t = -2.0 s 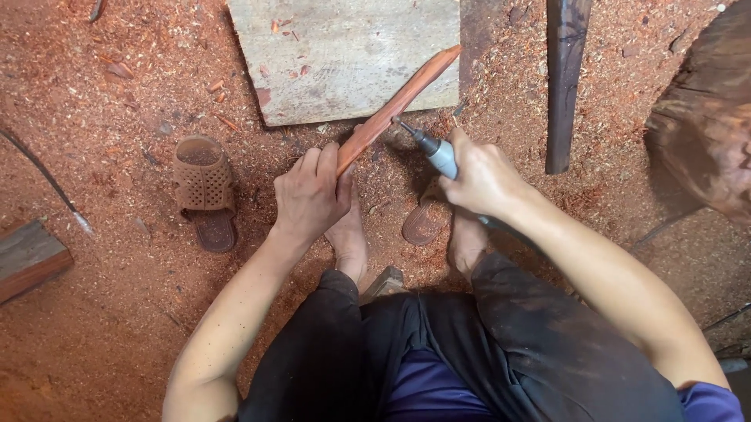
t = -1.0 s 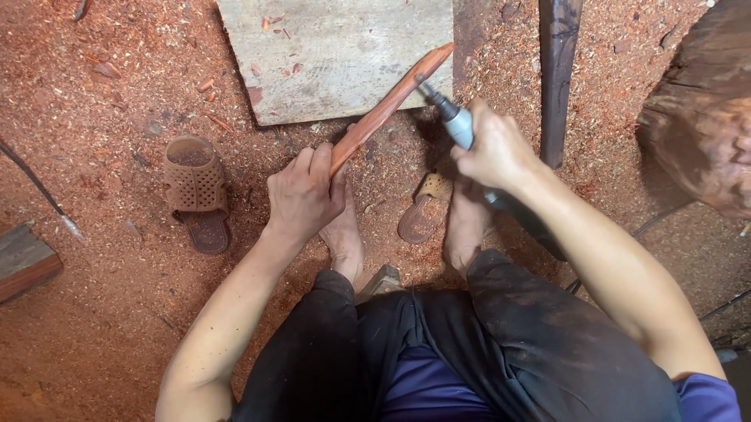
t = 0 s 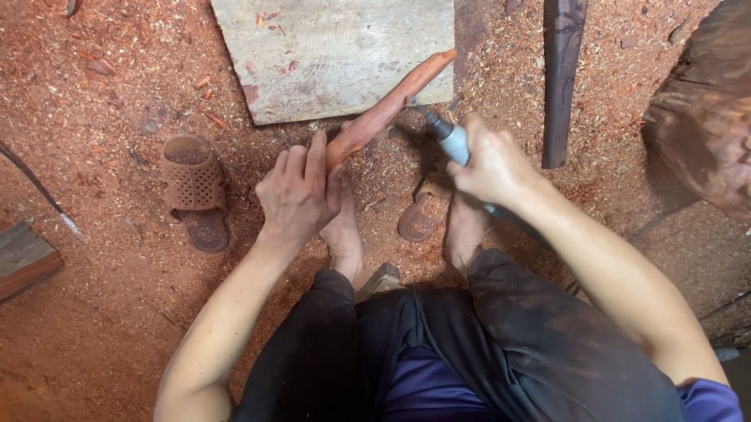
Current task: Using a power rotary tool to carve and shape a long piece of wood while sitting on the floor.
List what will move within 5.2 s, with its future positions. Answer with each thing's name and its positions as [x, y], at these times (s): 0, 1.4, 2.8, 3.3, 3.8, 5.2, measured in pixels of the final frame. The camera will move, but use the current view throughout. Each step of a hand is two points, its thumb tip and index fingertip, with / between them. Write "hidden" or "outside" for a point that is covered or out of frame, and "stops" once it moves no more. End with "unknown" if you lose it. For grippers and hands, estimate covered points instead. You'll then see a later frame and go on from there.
blue-grey power rotary tool: [455, 143] [450, 145] [473, 129] [471, 127] [456, 145] [453, 146]
left hand: [342, 165]/[321, 129] [349, 170]/[331, 141] [351, 173]/[337, 144] stops
right hand: [449, 168]/[459, 136] [445, 171]/[454, 139] [461, 154]/[473, 122] [461, 153]/[473, 123] [449, 165]/[458, 137] [447, 167]/[457, 136]

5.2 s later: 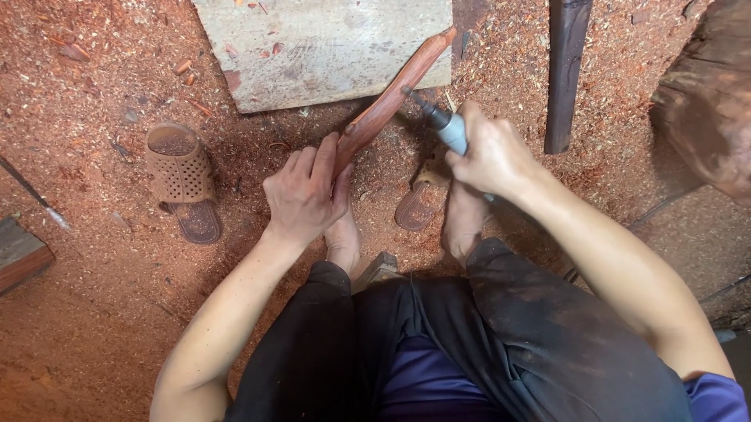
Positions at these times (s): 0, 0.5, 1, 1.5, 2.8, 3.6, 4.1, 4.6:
long reddish wooden stick: [386, 104] [394, 89] [396, 89] [394, 89] [394, 87] [276, 14] [386, 86] [388, 88]
blue-grey power rotary tool: [454, 134] [479, 127] [451, 136] [441, 139] [440, 137] [558, 108] [453, 149] [436, 137]
left hand: [347, 165]/[336, 134] [358, 152]/[351, 125] [356, 155]/[350, 122] [358, 154]/[352, 123] [349, 146]/[340, 117] [303, 117]/[299, 97] [345, 137]/[357, 129] [346, 149]/[356, 135]
right hand: [448, 155]/[458, 123] [464, 151]/[477, 117] [441, 161]/[450, 129] [435, 162]/[443, 131] [436, 161]/[443, 127] [542, 125]/[559, 98] [445, 170]/[455, 140] [432, 159]/[441, 128]

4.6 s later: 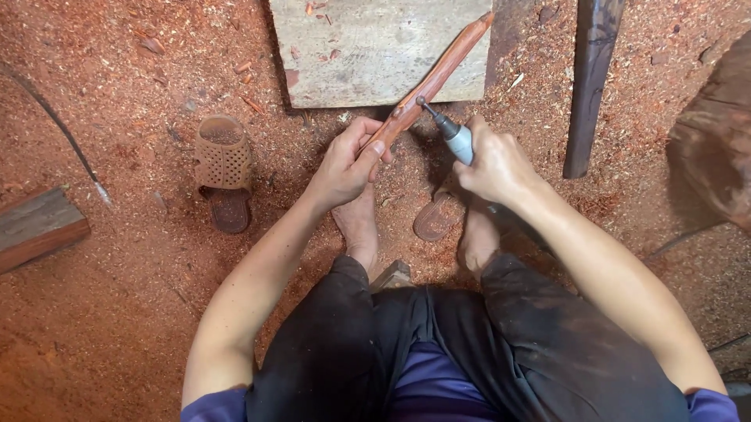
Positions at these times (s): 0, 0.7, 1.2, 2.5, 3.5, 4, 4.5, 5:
blue-grey power rotary tool: [461, 144] [454, 147] [460, 142] [462, 146] [469, 142] [464, 145] [454, 157] [446, 167]
left hand: [380, 144]/[390, 133] [382, 141]/[392, 135] [381, 145]/[390, 135] [384, 148]/[380, 127] [385, 142]/[375, 126] stops
right hand: [456, 164]/[466, 137] [452, 168]/[460, 141] [457, 165]/[467, 137] [459, 167]/[470, 139] [462, 166]/[474, 138] [462, 164]/[472, 138] [452, 176]/[459, 149] [449, 181]/[452, 157]

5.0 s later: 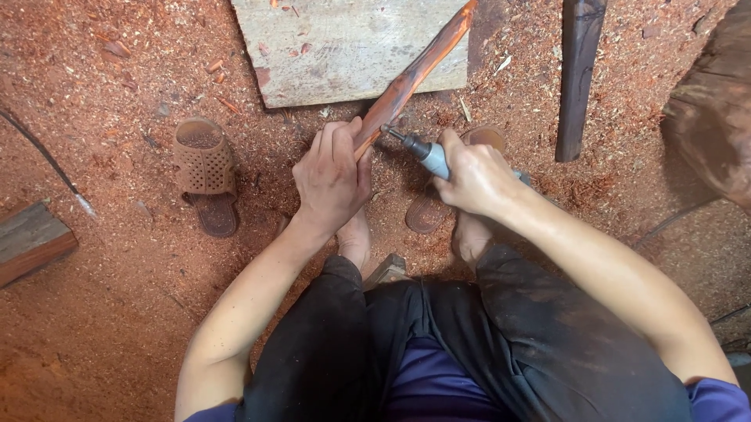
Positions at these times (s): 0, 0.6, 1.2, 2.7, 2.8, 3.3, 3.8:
blue-grey power rotary tool: [438, 161] [442, 154] [442, 151] [450, 138] [459, 130] [447, 142] [451, 137]
right hand: [441, 175]/[444, 150] [441, 172]/[448, 145] [444, 172]/[450, 143] [449, 160]/[457, 130] [456, 153]/[467, 122] [448, 161]/[456, 134] [450, 159]/[457, 130]

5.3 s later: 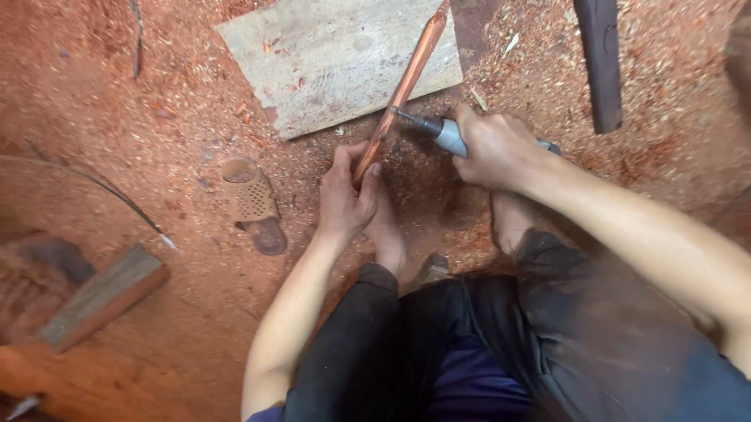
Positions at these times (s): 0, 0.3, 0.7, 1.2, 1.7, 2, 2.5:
long reddish wooden stick: [402, 93] [403, 93] [403, 95] [396, 95] [397, 79] [396, 78] [400, 72]
blue-grey power rotary tool: [453, 137] [453, 134] [440, 153] [442, 131] [444, 128] [447, 113] [446, 129]
left hand: [376, 169]/[369, 149] [377, 168]/[374, 148] [376, 165]/[377, 152] [366, 167]/[369, 155] [361, 147]/[371, 143] stops
right hand: [458, 155]/[464, 127] [460, 153]/[468, 126] [459, 166]/[457, 144] [456, 151]/[460, 122] [453, 148]/[460, 122] [459, 132]/[463, 106] [464, 149]/[459, 126]

